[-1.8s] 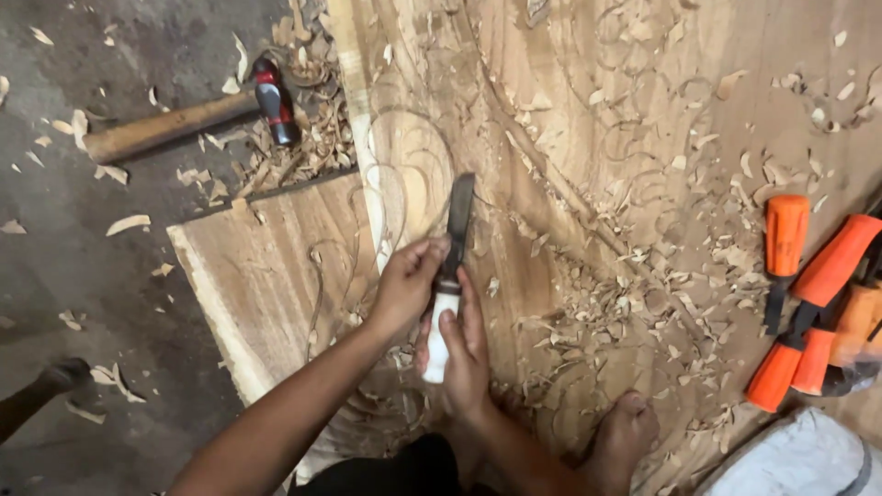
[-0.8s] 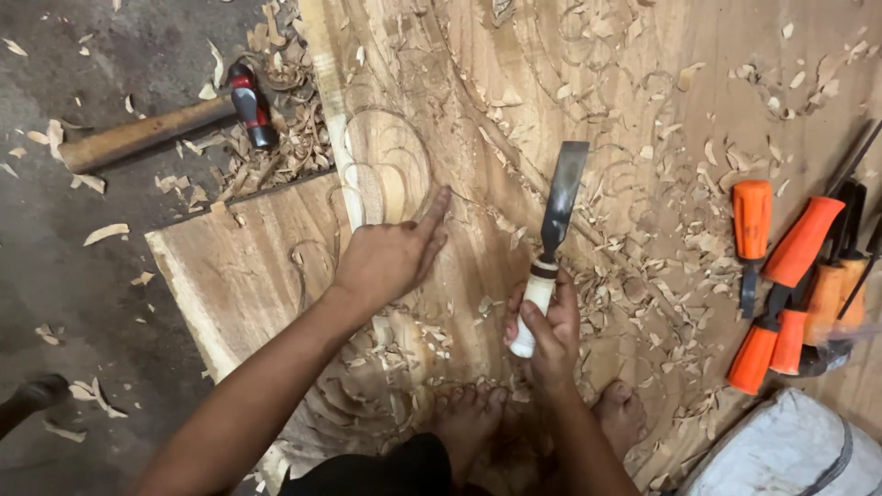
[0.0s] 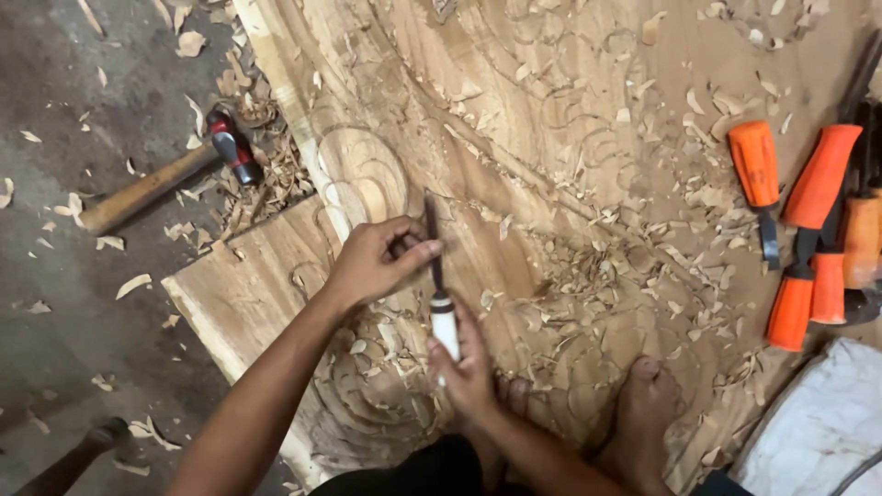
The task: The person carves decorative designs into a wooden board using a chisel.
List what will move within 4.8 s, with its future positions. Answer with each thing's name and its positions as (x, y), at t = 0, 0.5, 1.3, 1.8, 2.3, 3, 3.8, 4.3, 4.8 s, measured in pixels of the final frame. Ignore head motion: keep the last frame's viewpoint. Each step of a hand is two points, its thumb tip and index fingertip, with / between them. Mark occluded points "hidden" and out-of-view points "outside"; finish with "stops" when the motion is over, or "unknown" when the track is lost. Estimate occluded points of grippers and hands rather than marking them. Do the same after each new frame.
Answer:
white-handled chisel: (440, 289) (432, 293) (426, 278) (442, 286) (437, 283) (415, 295) (466, 285) (459, 286) (494, 261)
left hand: (430, 243)/(428, 241) (425, 241)/(421, 246) (411, 217)/(408, 232) (435, 234)/(426, 244) (430, 229)/(422, 244) (404, 213)/(403, 228) (441, 247)/(456, 254) (435, 245)/(451, 243) (446, 234)/(435, 196)
right hand: (429, 338)/(446, 292) (427, 345)/(443, 295) (420, 335)/(440, 284) (441, 341)/(454, 291) (435, 339)/(450, 288) (404, 353)/(435, 294) (479, 326)/(475, 282) (465, 326)/(465, 280) (498, 313)/(504, 267)

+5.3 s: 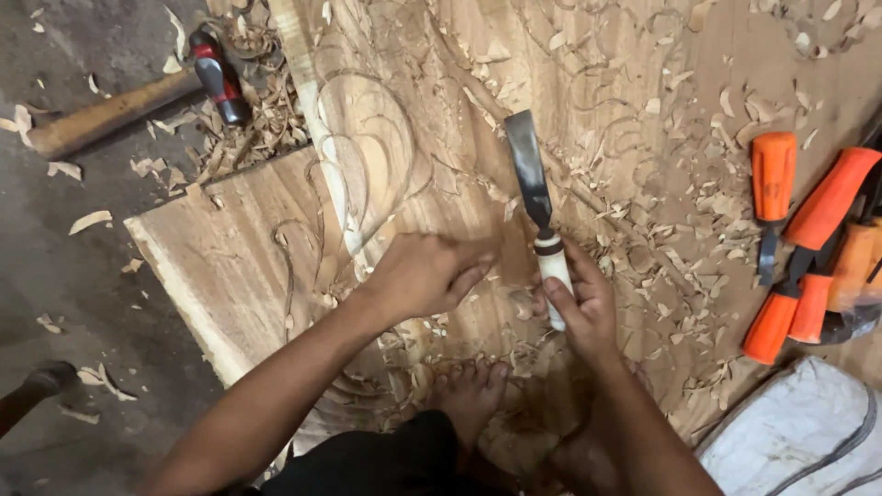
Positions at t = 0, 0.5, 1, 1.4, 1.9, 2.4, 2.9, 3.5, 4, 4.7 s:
white-handled chisel: (544, 227) (598, 194) (829, 193) (556, 195) (555, 224) (556, 224) (559, 208) (557, 205) (526, 209) (543, 226)
left hand: (488, 270)/(498, 252) (469, 262)/(462, 246) (484, 304)/(480, 275) (495, 217)/(495, 235) (529, 221)/(538, 208) (531, 222)/(543, 211) (534, 209)/(556, 198) (521, 206)/(543, 191) (507, 212)/(525, 197) (518, 221)/(549, 214)
right hand: (551, 281)/(556, 237) (623, 262)/(630, 196) (873, 285)/(869, 204) (607, 242)/(585, 189) (592, 266)/(572, 216) (593, 267)/(572, 218) (604, 243)/(574, 195) (696, 215)/(652, 184) (599, 243)/(579, 216) (583, 267)/(559, 214)

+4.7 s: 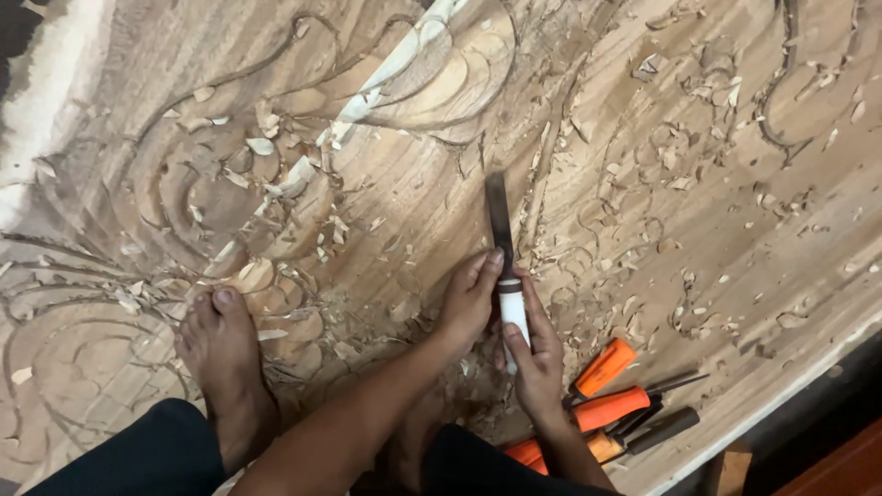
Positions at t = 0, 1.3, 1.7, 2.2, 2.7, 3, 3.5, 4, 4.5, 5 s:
white-handled chisel: (507, 273) (516, 257) (526, 251) (505, 266) (505, 260) (568, 173) (503, 267) (505, 261) (543, 223) (516, 279)
left hand: (497, 253)/(514, 269) (504, 240)/(520, 246) (520, 235)/(539, 249) (494, 250)/(510, 267) (494, 244)/(516, 260) (553, 159)/(576, 164) (493, 247)/(510, 263) (495, 236)/(514, 253) (520, 207)/(544, 225) (509, 257)/(519, 274)
right hand: (507, 325)/(526, 276) (518, 308)/(532, 262) (523, 306)/(544, 257) (500, 318)/(519, 270) (504, 308)/(522, 265) (539, 271)/(575, 214) (498, 320)/(517, 274) (505, 313)/(525, 267) (572, 284)/(570, 229) (512, 340)/(534, 285)

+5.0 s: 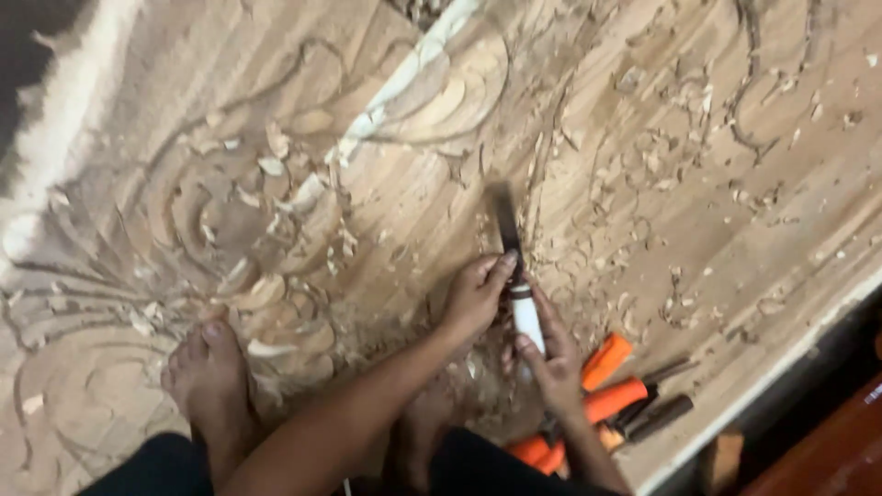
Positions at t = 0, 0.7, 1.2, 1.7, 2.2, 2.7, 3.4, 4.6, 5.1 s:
white-handled chisel: (518, 280) (494, 260) (496, 257) (558, 215) (490, 263) (486, 263) (498, 243) (486, 258) (491, 257)
left hand: (510, 259)/(520, 275) (486, 237)/(500, 254) (488, 233)/(502, 253) (553, 192)/(557, 209) (483, 237)/(497, 258) (479, 237)/(494, 258) (491, 217)/(502, 215) (475, 221)/(492, 237) (481, 220)/(496, 235)
right hand: (519, 337)/(535, 284) (490, 310)/(512, 264) (495, 305)/(516, 261) (536, 278)/(570, 235) (483, 313)/(505, 266) (477, 315)/(500, 269) (491, 293)/(521, 252) (477, 315)/(503, 268) (483, 313)/(508, 266)

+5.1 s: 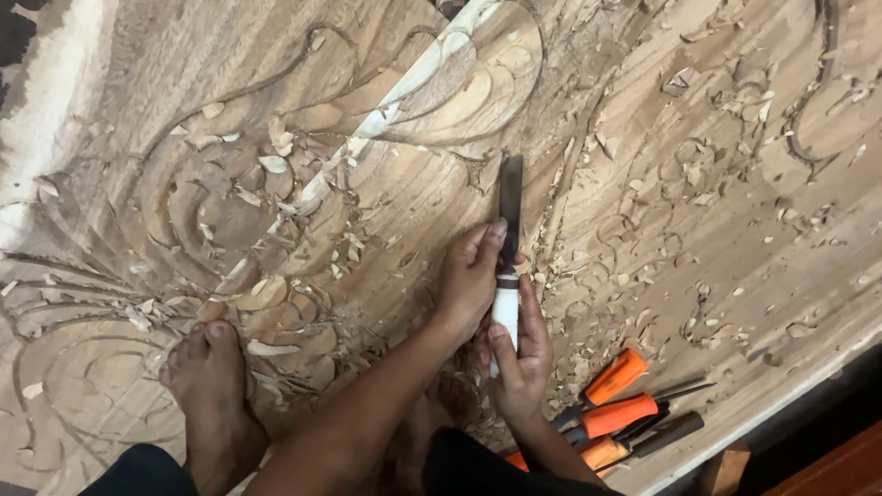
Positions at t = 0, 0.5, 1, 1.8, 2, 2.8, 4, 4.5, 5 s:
white-handled chisel: (507, 267) (585, 242) (509, 266) (537, 258) (561, 237) (580, 284) (433, 163) (452, 181) (481, 193)
left hand: (499, 227)/(515, 243) (585, 196)/(592, 196) (500, 224)/(515, 241) (514, 214)/(530, 217) (528, 197)/(548, 205) (541, 265)/(543, 225) (470, 143)/(457, 148) (500, 159)/(491, 164) (530, 181)/(516, 189)
right hand: (495, 328)/(525, 278) (559, 315)/(609, 262) (497, 330)/(529, 271) (540, 327)/(558, 258) (587, 308)/(586, 234) (559, 353)/(584, 291) (534, 257)/(528, 253) (543, 262)/(535, 264) (302, 329)/(297, 303)

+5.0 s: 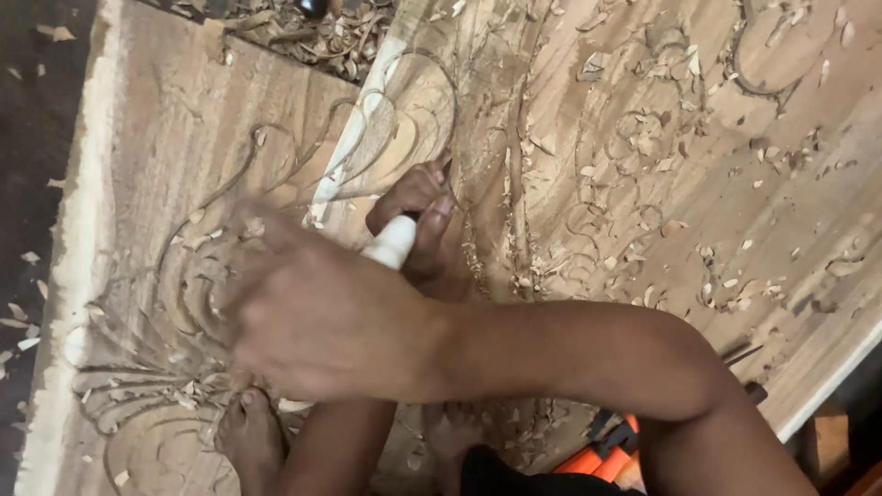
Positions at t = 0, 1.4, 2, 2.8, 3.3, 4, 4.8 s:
white-handled chisel: (404, 227) (499, 273) (505, 259) (545, 268) (538, 264) (491, 292) (365, 175)
left hand: (439, 206)/(430, 215) (457, 215)/(471, 227) (459, 205)/(474, 220) (446, 203)/(436, 172) (400, 127)/(398, 133) (506, 302)/(528, 275) (397, 157)/(389, 160)
right hand: (278, 384)/(272, 363) (538, 321)/(520, 269) (544, 300)/(523, 249) (546, 340)/(553, 275) (544, 332)/(559, 265) (548, 350)/(527, 287) (596, 297)/(553, 270)

